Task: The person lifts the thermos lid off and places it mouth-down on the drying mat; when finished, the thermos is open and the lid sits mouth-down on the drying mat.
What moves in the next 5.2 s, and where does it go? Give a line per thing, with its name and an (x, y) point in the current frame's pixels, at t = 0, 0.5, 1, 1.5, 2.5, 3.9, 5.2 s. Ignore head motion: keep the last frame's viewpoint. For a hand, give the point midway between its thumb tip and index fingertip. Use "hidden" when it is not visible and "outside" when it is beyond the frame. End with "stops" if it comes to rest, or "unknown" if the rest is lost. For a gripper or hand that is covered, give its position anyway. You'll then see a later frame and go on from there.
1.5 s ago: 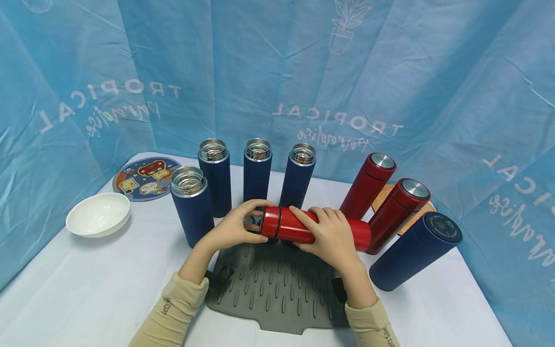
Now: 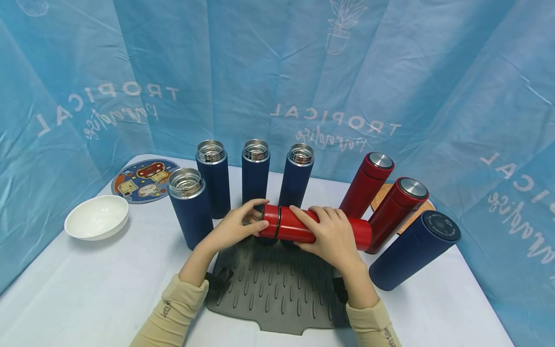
glossy red thermos: (323, 228) (325, 229) (325, 228) (326, 228) (328, 220) (337, 210) (335, 207)
red steel-topped thermos lid: (271, 222) (271, 222) (270, 222) (271, 221) (261, 219) (238, 259) (237, 260)
left hand: (264, 211) (264, 223) (265, 213) (265, 220) (257, 215) (239, 259) (250, 229)

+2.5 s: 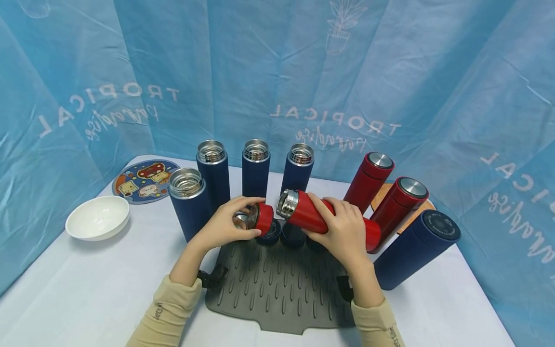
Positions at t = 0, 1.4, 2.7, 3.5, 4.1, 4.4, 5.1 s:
glossy red thermos: (328, 220) (337, 209) (335, 207) (334, 189) (327, 187) stops
red steel-topped thermos lid: (261, 219) (238, 259) stops
left hand: (257, 215) (239, 258) (250, 229) stops
right hand: (300, 212) (320, 197) (323, 195) (331, 178) (324, 175) (322, 176) (325, 179)

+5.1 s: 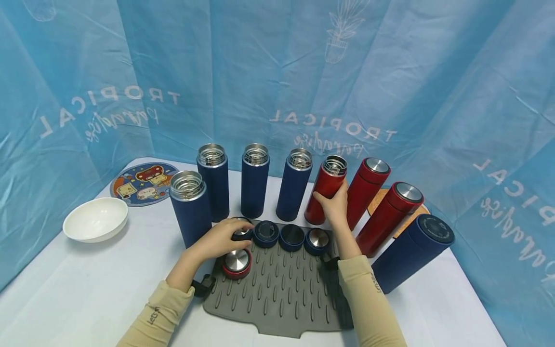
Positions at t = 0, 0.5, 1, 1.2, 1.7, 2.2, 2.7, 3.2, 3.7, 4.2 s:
matte red thermos: (361, 196) (361, 196) (361, 196) (357, 197) (356, 197) (354, 198) (348, 201) (328, 223) (318, 232) (312, 233)
red steel-topped thermos lid: (375, 170) (375, 170) (375, 170) (375, 170) (374, 170) (369, 174) (362, 175) (286, 203) (264, 226) (258, 230)
left hand: (247, 235) (247, 236) (247, 236) (247, 236) (247, 236) (247, 236) (247, 236) (246, 237) (256, 225) (255, 231)
right hand: (323, 183) (333, 189) (359, 189) (361, 190) (357, 190) (354, 190) (345, 189) (303, 212) (283, 229) (278, 232)

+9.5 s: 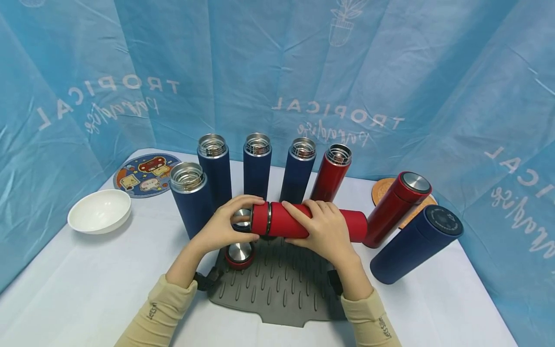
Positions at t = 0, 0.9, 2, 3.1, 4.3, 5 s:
matte red thermos: (317, 223) (318, 223) (330, 205) (356, 193) (361, 183) (360, 186)
red steel-topped thermos lid: (259, 219) (259, 217) (269, 237) (277, 261) stops
left hand: (256, 219) (256, 212) (269, 238) (276, 260) stops
right hand: (281, 221) (282, 220) (310, 193) (348, 185) (358, 174) (362, 174)

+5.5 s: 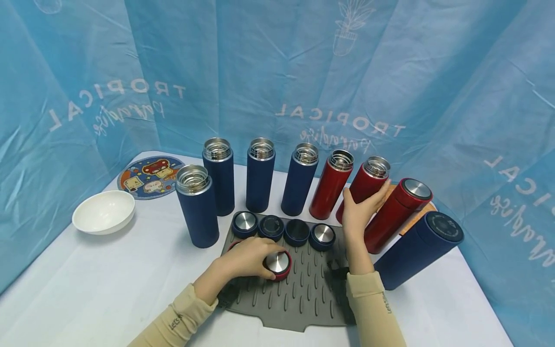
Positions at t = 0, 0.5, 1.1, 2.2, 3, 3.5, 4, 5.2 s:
glossy red thermos: (390, 219) (390, 219) (394, 214) (367, 206) (339, 231) (328, 235) (326, 235) (320, 236)
red steel-topped thermos lid: (414, 193) (414, 193) (414, 193) (375, 178) (288, 220) (276, 231) (274, 232) (267, 229)
left hand: (275, 263) (275, 263) (275, 263) (274, 263) (272, 226) (271, 231) (269, 231) (266, 216)
right hand: (362, 182) (384, 190) (395, 205) (362, 193) (302, 224) (289, 233) (287, 233) (281, 232)

